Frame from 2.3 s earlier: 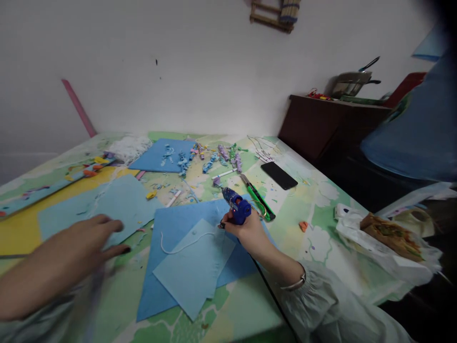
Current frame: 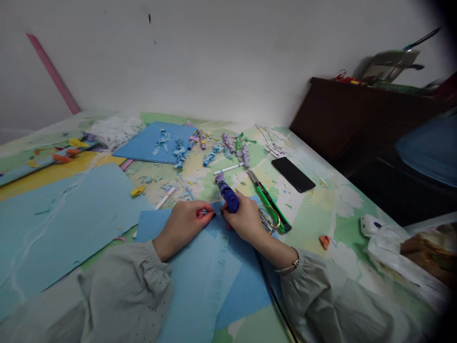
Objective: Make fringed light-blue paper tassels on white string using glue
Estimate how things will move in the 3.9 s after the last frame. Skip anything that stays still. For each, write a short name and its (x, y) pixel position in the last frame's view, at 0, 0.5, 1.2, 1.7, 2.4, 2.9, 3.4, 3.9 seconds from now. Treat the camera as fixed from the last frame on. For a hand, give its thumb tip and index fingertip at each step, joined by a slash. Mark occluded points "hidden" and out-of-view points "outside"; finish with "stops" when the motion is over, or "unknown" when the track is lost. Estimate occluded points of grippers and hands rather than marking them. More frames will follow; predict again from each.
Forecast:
blue hot glue gun: (228, 195) (256, 197) (253, 209) stops
short white string: (216, 213) (214, 214) (217, 215) (217, 217) (211, 215) (212, 215) (208, 217) (203, 220)
left hand: (211, 214)/(214, 215) (212, 214)/(213, 215) (214, 216)/(217, 218) (214, 218)/(217, 219) (214, 217)/(220, 209) (214, 218)/(221, 211) (213, 223)/(212, 221) (207, 215)/(214, 215)
right hand: (225, 211)/(224, 208) (244, 208)/(248, 210) (246, 222)/(250, 224) (246, 223)/(250, 225) stops

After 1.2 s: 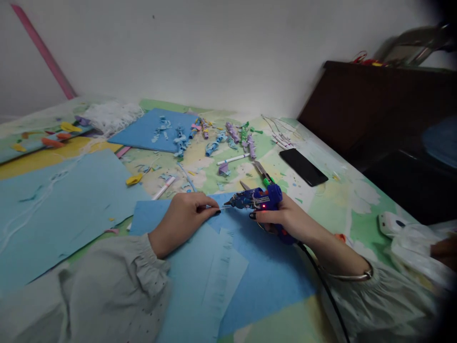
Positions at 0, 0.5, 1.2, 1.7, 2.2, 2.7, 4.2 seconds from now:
short white string: (221, 209) (221, 210) (214, 208) (215, 208) (211, 210) (206, 214) (212, 197)
left hand: (218, 209)/(221, 211) (218, 211)/(221, 213) (218, 211)/(224, 202) (218, 211)/(225, 204) (217, 217)/(215, 215) (210, 208)/(218, 209) (208, 199)/(215, 194)
right hand: (254, 217)/(259, 219) (254, 218)/(259, 220) (255, 220)/(260, 222) (255, 220)/(260, 220) (256, 221)/(261, 222) (255, 222)/(260, 221) (258, 226)/(258, 220)

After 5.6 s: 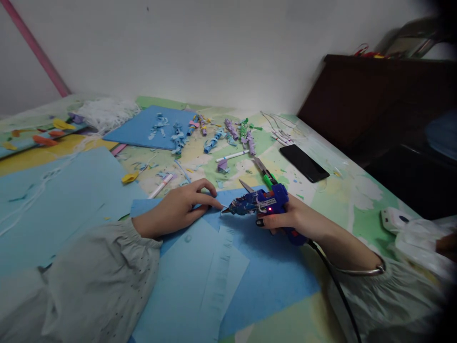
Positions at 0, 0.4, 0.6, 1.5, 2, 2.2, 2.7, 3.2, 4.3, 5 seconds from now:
blue hot glue gun: (268, 204) (297, 184) (355, 184) (323, 204) (334, 216) stops
short white string: (222, 206) (222, 204) (218, 204) (217, 203) stops
left hand: (206, 206)/(223, 211) (209, 204)/(222, 205) (211, 203)/(221, 199) (208, 200)/(215, 197) (208, 196)/(214, 196) (209, 194)/(214, 194) (211, 195)/(215, 194) (211, 193)/(214, 192) (209, 195)/(214, 195) (208, 195)/(213, 195)
right hand: (259, 223)/(262, 219) (279, 205)/(280, 206) (309, 192)/(317, 200) (305, 202)/(306, 195) (241, 193)/(230, 196) (240, 198)/(228, 199) (237, 203)/(226, 202) (239, 202)/(226, 202) (234, 204)/(224, 204) (231, 205)/(224, 205)

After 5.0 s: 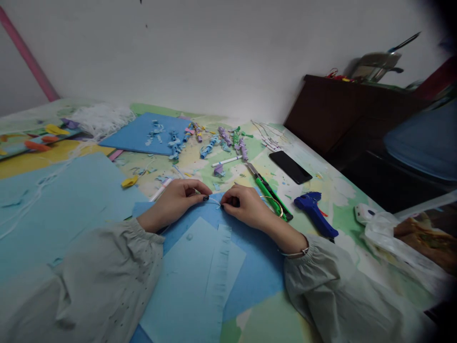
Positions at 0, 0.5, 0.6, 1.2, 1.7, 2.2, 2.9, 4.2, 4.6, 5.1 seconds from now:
left hand: (206, 196)/(211, 197) (207, 198)/(216, 201) (209, 199)/(217, 200) (213, 199)/(218, 203) (211, 198)/(217, 203) (210, 198)/(217, 202) (205, 199)/(219, 205) stops

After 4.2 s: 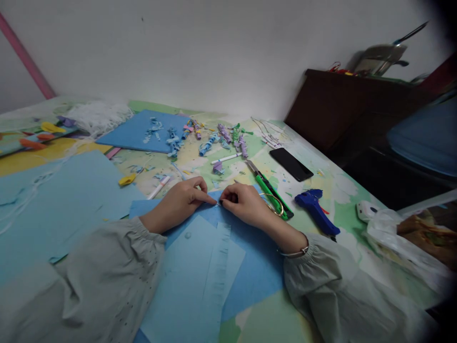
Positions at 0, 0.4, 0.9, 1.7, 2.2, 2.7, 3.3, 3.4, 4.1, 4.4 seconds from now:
right hand: (226, 202)/(221, 204) (226, 203)/(221, 204) (224, 204)/(221, 205) (229, 200)/(225, 200) outside outside (226, 206)/(215, 198) (226, 209)/(216, 199) (231, 202)/(218, 203) (227, 203)/(218, 203)

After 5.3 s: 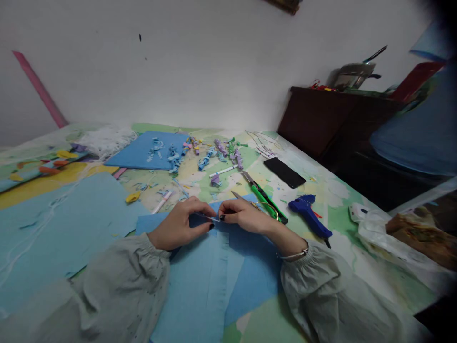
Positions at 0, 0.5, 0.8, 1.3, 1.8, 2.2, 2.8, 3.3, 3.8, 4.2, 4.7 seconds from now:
short white string: (208, 217) (188, 219) (187, 224) (177, 236) (129, 265) (162, 258) (166, 261) (156, 271) (154, 274) (155, 268) (158, 265)
left hand: (212, 223)/(217, 218) (194, 194)/(206, 191) (137, 152)/(185, 172) (181, 221)/(193, 201) (189, 285)/(202, 276) (186, 330)/(190, 318) (180, 342)/(191, 338) outside outside (189, 323)/(195, 332) (192, 321)/(203, 331)
right hand: (225, 220)/(221, 220) (225, 222)/(223, 224) (227, 227)/(223, 228) (224, 242)/(216, 243) (217, 282)/(208, 285) (220, 326)/(212, 332) (230, 330)/(220, 333) (229, 334)/(219, 336) (229, 332)/(220, 331) outside/(210, 336) outside/(211, 338)

